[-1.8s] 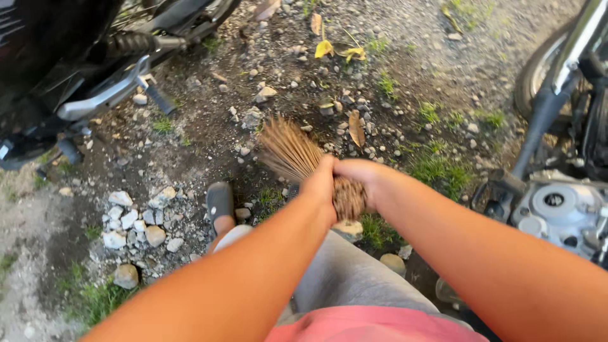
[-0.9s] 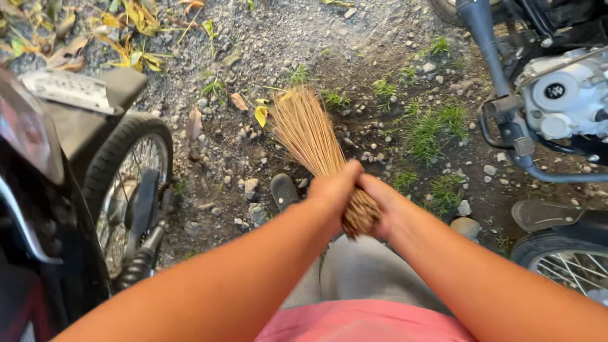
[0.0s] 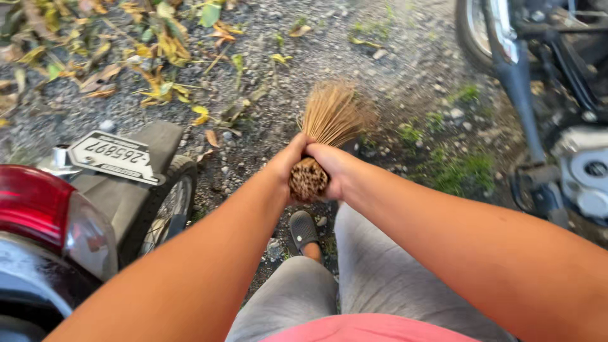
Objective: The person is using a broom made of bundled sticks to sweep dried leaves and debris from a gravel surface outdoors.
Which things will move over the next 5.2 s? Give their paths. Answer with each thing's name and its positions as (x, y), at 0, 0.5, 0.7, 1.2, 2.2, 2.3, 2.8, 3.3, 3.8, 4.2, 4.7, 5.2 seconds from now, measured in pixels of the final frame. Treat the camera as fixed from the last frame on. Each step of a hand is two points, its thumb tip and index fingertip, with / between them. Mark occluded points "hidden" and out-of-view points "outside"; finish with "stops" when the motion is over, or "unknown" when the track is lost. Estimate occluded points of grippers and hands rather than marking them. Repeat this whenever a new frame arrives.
stick broom: (325, 133) (396, 18) outside outside outside outside outside outside outside outside outside outside
pile of dried leaves: (109, 48) (109, 48) (109, 48) (109, 48) (109, 48) outside outside outside outside outside outside outside
left hand: (315, 136)/(326, 154) outside/(388, 42) outside/(356, 37) outside outside outside outside outside outside outside outside outside
right hand: (296, 147)/(283, 162) (404, 41)/(402, 54) (378, 12)/(376, 21) outside outside outside outside outside outside outside outside outside

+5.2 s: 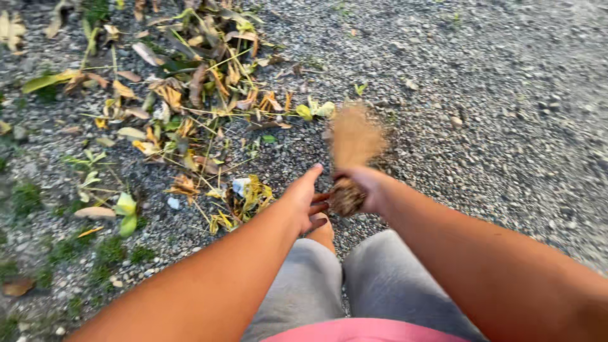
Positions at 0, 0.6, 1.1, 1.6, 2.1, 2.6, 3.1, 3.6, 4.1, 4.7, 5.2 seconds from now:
stick broom: (353, 154) (407, 93) (326, 67) (308, 59) (331, 4) outside outside outside outside outside outside
pile of dried leaves: (185, 105) (185, 105) (194, 49) (188, 47) outside outside outside outside outside outside (114, 134)
left hand: (319, 166)/(320, 184) (372, 114)/(373, 133) (385, 61)/(394, 77) (313, 65)/(323, 70) (313, 16)/(326, 23) outside outside/(290, 14) outside outside outside outside
right hand: (332, 174)/(330, 184) (405, 113)/(401, 124) (376, 76)/(376, 93) (317, 67)/(321, 86) (303, 19)/(297, 31) outside outside/(307, 5) outside outside outside outside

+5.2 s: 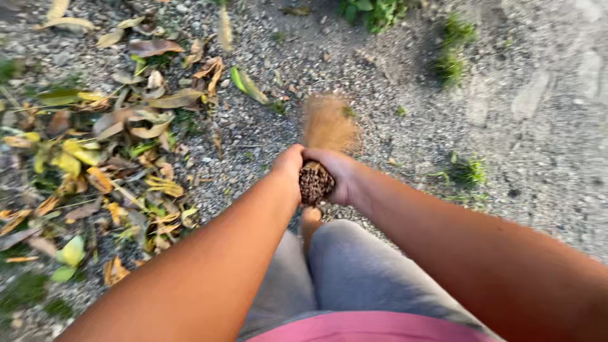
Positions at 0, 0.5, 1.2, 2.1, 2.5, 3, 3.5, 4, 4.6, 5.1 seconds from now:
stick broom: (325, 143) (329, 103) (236, 10) outside outside outside outside outside outside (5, 36)
pile of dried leaves: (109, 157) (109, 157) (109, 157) (109, 157) outside (31, 2) (140, 220) stops
left hand: (303, 148)/(320, 158) (338, 122)/(338, 144) (265, 31)/(271, 67) outside outside outside outside/(81, 7) outside outside outside
right hand: (298, 152)/(290, 165) (333, 132)/(327, 139) (267, 41)/(261, 48) outside outside outside outside outside outside outside

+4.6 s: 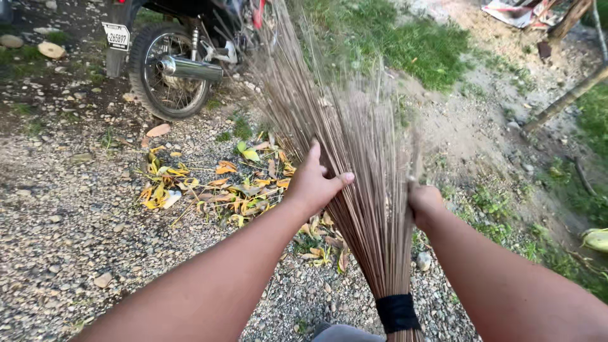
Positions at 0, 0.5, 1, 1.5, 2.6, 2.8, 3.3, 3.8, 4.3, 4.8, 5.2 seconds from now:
stick broom: (369, 204) (313, 170) (316, 199) (319, 239) (345, 203) (295, 229) (354, 169) (241, 191) (273, 145) (262, 136) (254, 127)
pile of dried leaves: (242, 190) (242, 190) (242, 190) (242, 190) (327, 161) (329, 163) (318, 152) (300, 143) (294, 124) (295, 125) (295, 104)
left hand: (355, 175)/(312, 135) (330, 143)/(286, 106) (315, 188)/(273, 195) (342, 223)/(349, 235) (350, 204)/(358, 216) (313, 218)/(318, 228) (344, 180)/(353, 194) (258, 179)/(265, 191) (268, 148)/(276, 161) (266, 134)/(274, 147) (260, 128)/(267, 139)
right hand: (415, 175)/(401, 189) (366, 234)/(349, 243) (328, 213)/(331, 224) (333, 235)/(326, 245) (343, 219)/(333, 228) (312, 227)/(308, 238) (335, 190)/(327, 196) (255, 190)/(247, 197) (260, 158)/(249, 164) (263, 143)/(253, 146) (256, 142)/(250, 148)

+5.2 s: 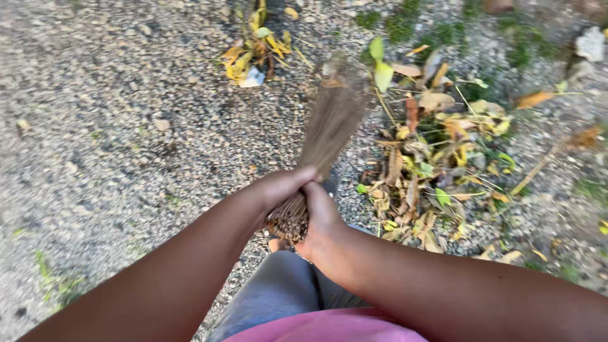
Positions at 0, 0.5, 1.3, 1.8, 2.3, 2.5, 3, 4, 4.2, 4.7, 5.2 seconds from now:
stick broom: (319, 152) (268, 183) (314, 126) (173, 45) outside outside outside (294, 9) (273, 4) (208, 33) (273, 63)
pile of dried leaves: (437, 157) (440, 138) (440, 138) (440, 138) outside outside outside (383, 50) stops
white crumpled scrap: (252, 78) (252, 78) (252, 78) (252, 78) (252, 78) (252, 78) (252, 78) (252, 78) (310, 92) (232, 118) (232, 118)
left hand: (316, 172)/(322, 188) (271, 191)/(283, 205) (308, 132)/(316, 146) (198, 43)/(205, 60) outside/(223, 6) outside outside/(279, 1) (308, 21)/(306, 50) (293, 13)/(297, 40) (244, 27)/(249, 55) (278, 65)/(286, 93)
right hand: (300, 181)/(279, 188) (262, 202)/(243, 211) (294, 138)/(270, 142) (195, 51)/(176, 63) outside outside outside (294, 26)/(271, 25) (279, 15)/(253, 17) (231, 43)/(212, 58) (266, 77)/(243, 82)

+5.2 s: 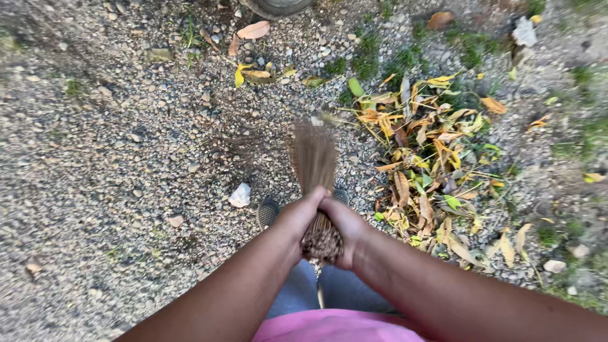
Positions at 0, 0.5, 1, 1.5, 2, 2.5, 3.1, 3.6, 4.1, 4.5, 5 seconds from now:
stick broom: (316, 185) (422, 153) (188, 122) (233, 60) (273, 50) outside outside outside outside outside (476, 45)
pile of dried leaves: (432, 161) (465, 152) (413, 111) (413, 111) (402, 91) outside outside outside stops
left hand: (325, 189)/(334, 205) (416, 159)/(414, 184) (208, 118)/(219, 134) (224, 58)/(243, 83) (281, 51)/(283, 71) outside/(184, 7) outside outside outside outside (489, 57)/(478, 72)
right hand: (314, 198)/(296, 209) (395, 161)/(373, 163) (206, 137)/(195, 149) (218, 76)/(202, 86) (274, 60)/(255, 63) outside/(159, 10) outside outside outside outside (481, 47)/(450, 37)

